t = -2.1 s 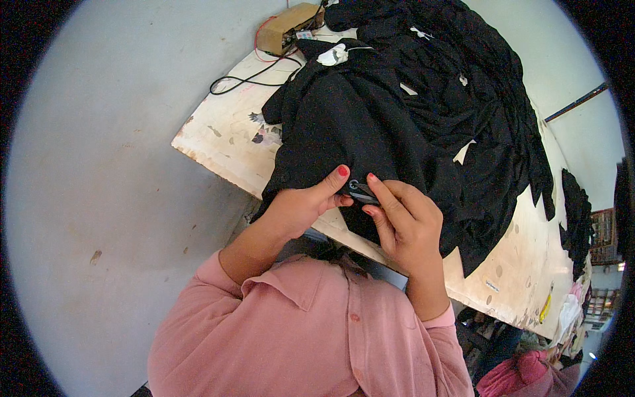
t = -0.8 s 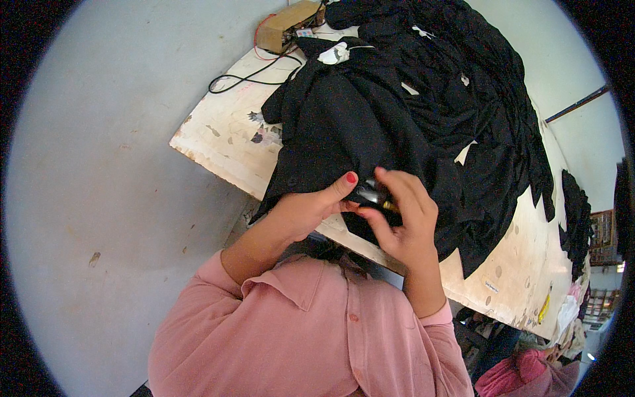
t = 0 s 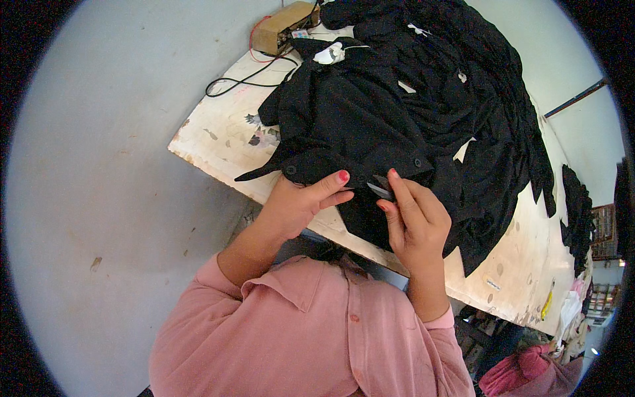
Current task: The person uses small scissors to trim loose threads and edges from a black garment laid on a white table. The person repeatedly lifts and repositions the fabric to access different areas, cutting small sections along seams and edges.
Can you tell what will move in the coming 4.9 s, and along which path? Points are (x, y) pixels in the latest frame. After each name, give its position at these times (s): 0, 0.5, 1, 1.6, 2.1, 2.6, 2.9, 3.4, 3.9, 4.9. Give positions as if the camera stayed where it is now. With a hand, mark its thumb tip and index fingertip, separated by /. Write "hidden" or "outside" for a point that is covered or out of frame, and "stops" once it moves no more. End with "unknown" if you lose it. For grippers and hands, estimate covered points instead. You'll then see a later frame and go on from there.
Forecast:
small yellow-handled thread snips: (383, 190) (382, 190) (419, 169) (351, 187) (349, 186) (358, 223) (381, 194) (364, 196) (369, 197) (383, 185)
left hand: (343, 175)/(340, 149) (344, 179)/(346, 157) (311, 165)/(327, 160) (321, 169)/(334, 160) (319, 168)/(337, 166) (327, 171)/(336, 162) (327, 170)/(335, 161) (331, 174)/(336, 167) (328, 173)/(334, 165) (323, 181)/(335, 181)
right hand: (379, 202)/(391, 171) (373, 197)/(387, 171) (416, 183)/(428, 151) (362, 200)/(358, 172) (362, 198)/(355, 172) (354, 225)/(347, 199) (372, 210)/(379, 173) (365, 208)/(365, 181) (366, 202)/(367, 175) (367, 184)/(369, 164)

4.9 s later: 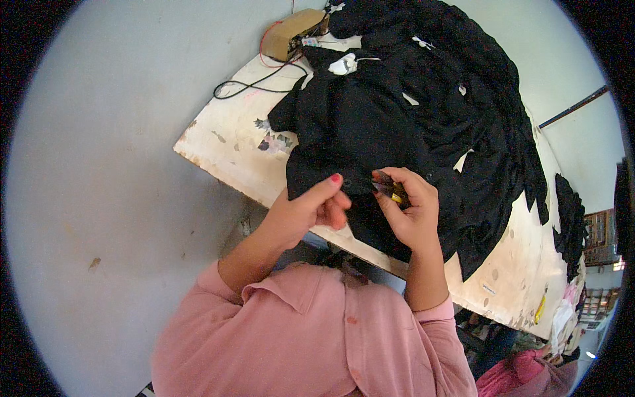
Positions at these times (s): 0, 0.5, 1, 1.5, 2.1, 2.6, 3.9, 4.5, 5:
small yellow-handled thread snips: (390, 193) (420, 179) (442, 214) (424, 194) (415, 192) (418, 188) (433, 204) (438, 204) (438, 206)
black shirt with white flower print: (353, 137) (368, 129) (378, 137) (391, 141) (386, 137) (384, 136) (379, 139) (377, 134) (373, 132)
left hand: (333, 188)/(344, 188) (370, 200)/(371, 183) (389, 191)/(385, 181) (389, 177)/(397, 169) (397, 187)/(400, 189) (399, 185)/(399, 175) (385, 182)/(387, 180) (387, 178)/(390, 179) (382, 171)/(380, 173)
right hand: (375, 192)/(378, 173) (400, 177)/(405, 166) (415, 225)/(415, 215) (417, 204)/(433, 177) (416, 202)/(426, 179) (414, 200)/(429, 176) (416, 217)/(428, 184) (415, 193)/(433, 172) (416, 215)/(421, 176)

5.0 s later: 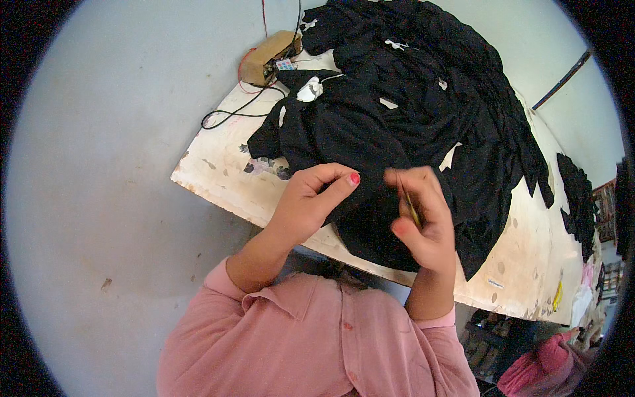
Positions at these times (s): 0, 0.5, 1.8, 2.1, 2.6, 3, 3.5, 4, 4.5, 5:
small yellow-handled thread snips: (411, 206) (377, 187) (416, 201) (382, 213) (408, 237) (386, 193) (375, 192) (372, 185) (415, 173) (375, 223)
left hand: (354, 179)/(356, 181) (352, 185)/(361, 182) (356, 201)/(356, 177) (354, 204)/(360, 172) (348, 185)/(350, 167) (342, 174)/(341, 160) (349, 175)/(344, 161) (351, 181)/(341, 164) (355, 195)/(349, 177) (309, 181)/(315, 169)
right hand: (387, 217)/(389, 179) (379, 197)/(379, 172) (376, 197)/(398, 165) (373, 205)/(372, 182) (377, 254)/(374, 243) (386, 204)/(394, 174) (376, 202)/(381, 179) (373, 196)/(378, 171) (382, 181)/(396, 142) (377, 198)/(381, 199)

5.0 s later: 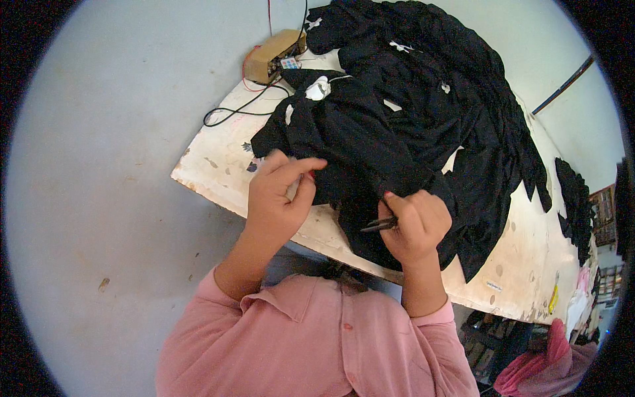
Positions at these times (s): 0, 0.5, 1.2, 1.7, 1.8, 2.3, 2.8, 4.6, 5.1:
small yellow-handled thread snips: (382, 224) (352, 252) (352, 213) (357, 201) (365, 228) (419, 209) (438, 202) (594, 137) (447, 229)
black shirt with white flower print: (347, 147) (347, 148) (344, 153) (341, 151) (341, 151) (359, 145) (385, 167) (428, 57) (353, 162)
left hand: (316, 181)/(321, 169) (334, 210)/(328, 167) (313, 219)/(335, 190) (309, 218)/(335, 190) (314, 217)/(336, 186) (365, 205)/(368, 154) (379, 142)/(375, 137) unknown
right hand: (384, 200)/(388, 200) (345, 241)/(352, 217) (353, 226)/(352, 194) (348, 221)/(355, 187) (338, 238)/(353, 190) (401, 189)/(396, 182) (420, 189)/(415, 182) (567, 120)/(569, 108) (432, 227)/(432, 215)

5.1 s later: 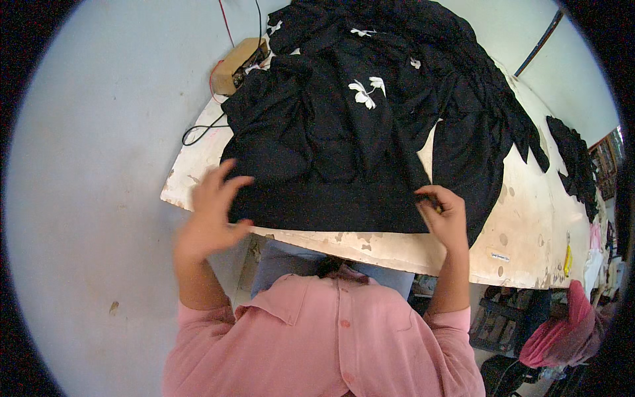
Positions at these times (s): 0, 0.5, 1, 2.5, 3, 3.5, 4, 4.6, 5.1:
small yellow-handled thread snips: (435, 204) (410, 126) (542, 130) (359, 238) (348, 249) (396, 186) (526, 177) (547, 166) (379, 178)
black shirt with white flower print: (325, 154) (303, 143) (326, 106) (299, 139) (295, 149) (302, 169) (324, 183) (336, 186) (326, 204)
left hand: (249, 210)/(251, 183) (342, 207)/(355, 169) (232, 108)/(247, 78) (297, 163)/(286, 150) (271, 162)/(256, 164) (268, 170)/(274, 148) (283, 178)/(282, 172) (280, 159)/(275, 165) (321, 174)/(330, 143)
right hand: (419, 204)/(416, 193) (389, 136)/(380, 94) (523, 123)/(526, 115) (342, 235)/(330, 215) (342, 248)/(323, 223) (397, 189)/(396, 170) (513, 179)/(516, 155) (532, 156)/(526, 150) (351, 197)/(340, 178)

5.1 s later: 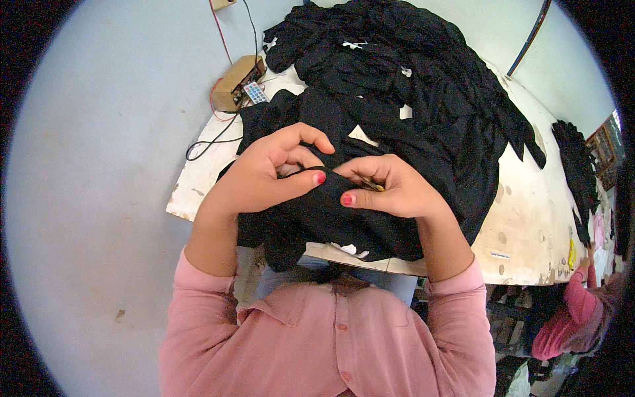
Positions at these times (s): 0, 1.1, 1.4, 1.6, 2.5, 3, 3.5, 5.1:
small yellow-handled thread snips: (371, 185) (507, 199) (499, 211) (466, 198) (489, 203) (501, 200) (468, 223) (428, 221)
black shirt with white flower print: (322, 210) (355, 202) (370, 225) (376, 229) (342, 206) (363, 230) (367, 216) (330, 179)
left hand: (317, 183)/(323, 155) (252, 123)/(262, 100) (418, 200)/(411, 186) (423, 205)/(422, 189) (276, 140)/(273, 126) (419, 225)/(427, 209) (416, 160)/(414, 168) (424, 165)/(424, 164)
right hand: (346, 203)/(335, 187) (477, 212)/(483, 197) (470, 226)/(471, 205) (443, 215)/(437, 192) (475, 195)/(470, 202) (481, 183)/(482, 175) (443, 222)/(440, 211) (413, 207)/(424, 192)

